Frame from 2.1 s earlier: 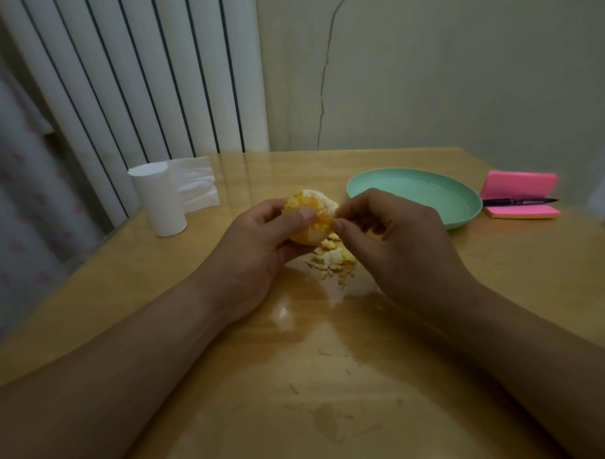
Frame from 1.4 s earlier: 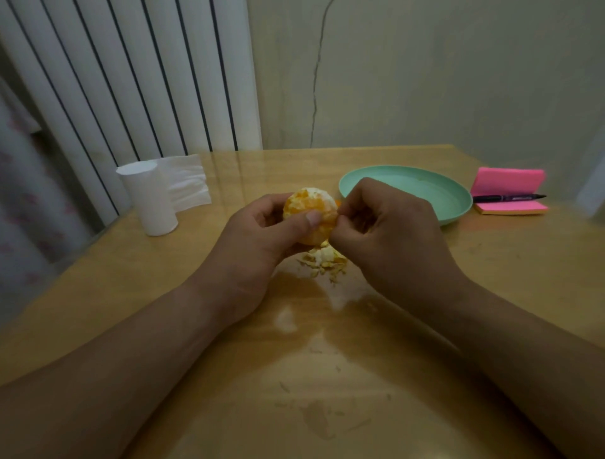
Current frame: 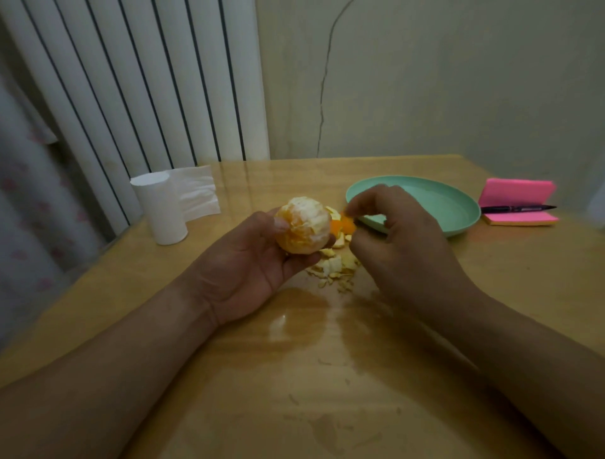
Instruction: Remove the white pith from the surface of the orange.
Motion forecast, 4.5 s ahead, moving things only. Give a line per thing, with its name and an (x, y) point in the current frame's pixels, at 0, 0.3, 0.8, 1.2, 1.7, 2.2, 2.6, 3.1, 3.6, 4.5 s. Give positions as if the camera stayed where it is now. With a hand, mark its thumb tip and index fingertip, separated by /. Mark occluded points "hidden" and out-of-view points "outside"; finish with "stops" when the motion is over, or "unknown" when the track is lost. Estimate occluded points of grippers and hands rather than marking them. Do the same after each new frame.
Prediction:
peeled orange: (302, 225) (304, 226) (310, 226) (318, 225) (315, 227) (315, 228) (307, 224) (309, 226) (307, 226) (313, 225)
left hand: (291, 225)/(321, 212) (295, 223)/(319, 214) (312, 228)/(308, 209) (319, 227)/(315, 210) (307, 225)/(322, 217) (301, 222)/(327, 219) (299, 217)/(318, 214) (298, 219)/(319, 218) (301, 221)/(310, 213) (303, 220)/(319, 212)
right hand: (350, 227)/(345, 218) (326, 239)/(335, 229) (335, 233)/(340, 234) (342, 234)/(352, 236) (339, 241)/(347, 241) (341, 236)/(347, 237) (334, 231)/(336, 230) (351, 226)/(344, 229) (336, 231)/(336, 228) (347, 232)/(351, 235)

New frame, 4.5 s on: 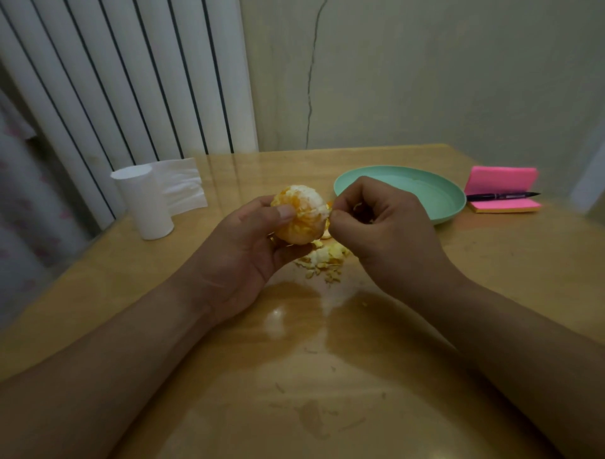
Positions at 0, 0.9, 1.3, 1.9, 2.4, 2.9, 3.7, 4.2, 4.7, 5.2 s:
peeled orange: (299, 215) (288, 215) (288, 218) (285, 217) (290, 222) (298, 227) (297, 228) (288, 220) (290, 227) (295, 233)
left hand: (287, 210)/(304, 202) (274, 196)/(308, 201) (278, 201)/(309, 205) (274, 201)/(304, 204) (284, 206)/(308, 211) (291, 214)/(311, 218) (295, 212)/(311, 221) (277, 199)/(310, 209) (287, 207)/(308, 216) (292, 214)/(308, 232)
right hand: (332, 222)/(336, 224) (337, 227)/(327, 223) (333, 231)/(332, 244) (326, 228)/(333, 223) (319, 221)/(322, 218) (328, 222)/(334, 224) (326, 221)/(333, 223) (323, 219)/(322, 213) (321, 222)/(321, 216) (325, 223)/(331, 224)

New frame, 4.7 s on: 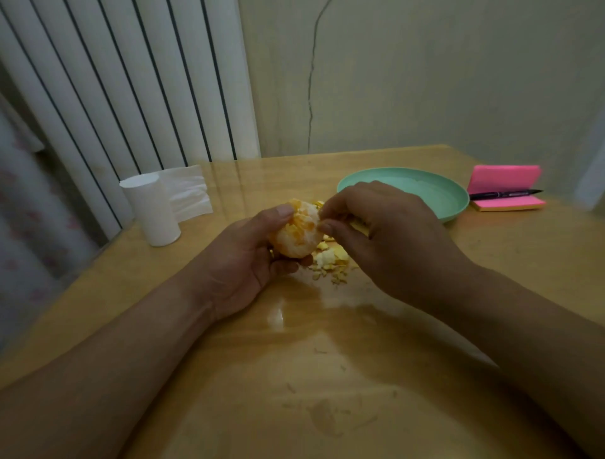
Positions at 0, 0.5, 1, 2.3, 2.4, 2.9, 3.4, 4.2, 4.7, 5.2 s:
peeled orange: (296, 229) (301, 235) (302, 239) (275, 219) (279, 220) (288, 228) (293, 231) (296, 244) (289, 232) (294, 235)
left hand: (292, 209)/(313, 218) (298, 217)/(313, 234) (299, 229)/(315, 233) (262, 211)/(301, 203) (266, 212)/(301, 206) (281, 216)/(306, 215) (283, 221)/(306, 222) (294, 223)/(315, 234) (282, 210)/(308, 218) (291, 217)/(313, 226)
right hand: (327, 224)/(326, 217) (330, 224)/(337, 226) (332, 233)/(334, 232) (351, 228)/(341, 230) (350, 232)/(331, 229) (330, 236)/(335, 238) (323, 225)/(326, 220) (325, 230)/(329, 229) (318, 238)/(322, 231) (321, 238)/(324, 234)

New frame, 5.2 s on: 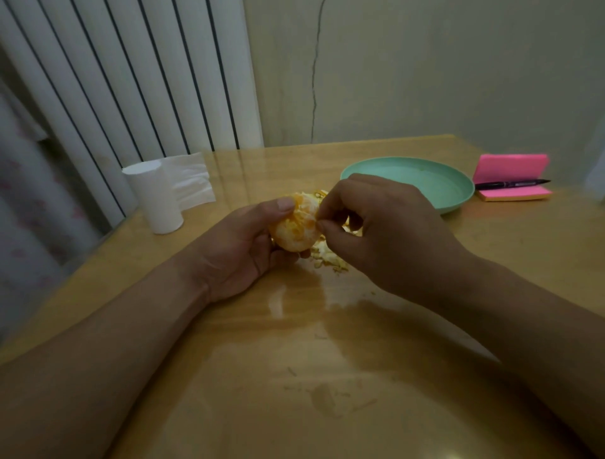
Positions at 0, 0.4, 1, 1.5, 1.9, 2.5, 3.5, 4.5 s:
peeled orange: (296, 222) (298, 220) (297, 214) (285, 204) (285, 208) (296, 215) (295, 207) (298, 207)
left hand: (293, 204)/(316, 213) (294, 200)/(315, 208) (290, 193)/(313, 202) (276, 181)/(302, 192) (274, 193)/(300, 194) (290, 199)/(311, 201) (284, 197)/(307, 192) (287, 193)/(311, 196)
right hand: (323, 225)/(327, 221) (326, 222)/(331, 219) (326, 217)/(330, 212) (326, 223)/(330, 218) (326, 222)/(332, 214) (325, 219)/(328, 213) (325, 209)/(327, 210) (327, 210)/(334, 219)

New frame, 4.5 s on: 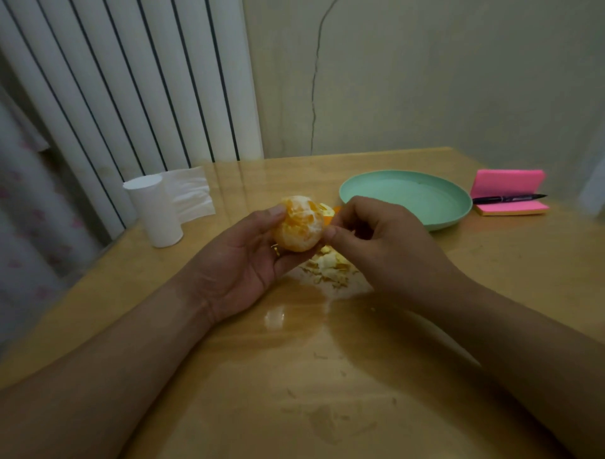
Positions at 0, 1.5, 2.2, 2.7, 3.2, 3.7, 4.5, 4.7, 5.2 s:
peeled orange: (298, 223) (303, 217) (311, 220) (303, 219) (313, 220) (302, 218) (312, 218) stops
left hand: (287, 211)/(310, 212) (300, 217)/(298, 201) (314, 224)/(302, 206) (297, 217)/(299, 205) (313, 224)/(304, 203) (287, 208)/(307, 211) (305, 213)/(309, 207) (300, 212)/(309, 209) (293, 210)/(313, 209)
right hand: (326, 228)/(334, 237) (329, 229)/(326, 241) (337, 237)/(338, 245) (329, 228)/(329, 236) (335, 231)/(337, 238) (329, 225)/(331, 227) (336, 233)/(342, 236) (336, 231)/(342, 235) (342, 226)/(348, 232)

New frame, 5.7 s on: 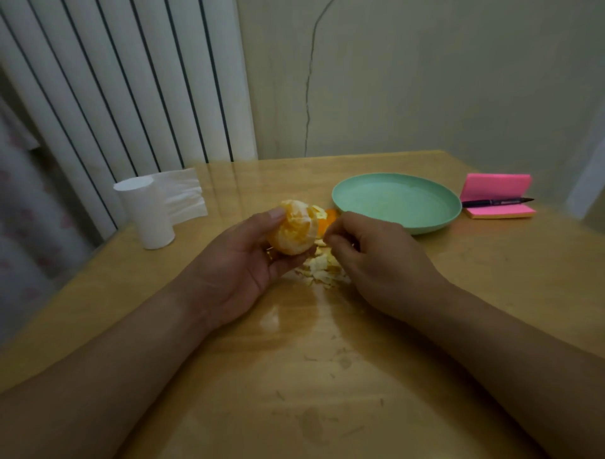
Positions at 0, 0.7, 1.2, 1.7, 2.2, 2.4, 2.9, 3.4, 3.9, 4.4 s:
left hand: (281, 215)/(300, 218) (298, 229)/(291, 208) (305, 231)/(290, 205) (316, 232)/(297, 206) (295, 223)/(305, 218) (283, 223)/(300, 219) (290, 230)/(294, 208) (301, 242)/(297, 213) (299, 233)/(299, 214) (304, 237)/(295, 210)
right hand: (332, 234)/(327, 239) (317, 235)/(323, 233) (318, 233)/(323, 235) (325, 230)/(333, 234) (343, 227)/(342, 234) (341, 235)/(328, 235) (317, 235)/(324, 228) (321, 240)/(328, 243) (323, 237)/(326, 233) (316, 240)/(326, 235)

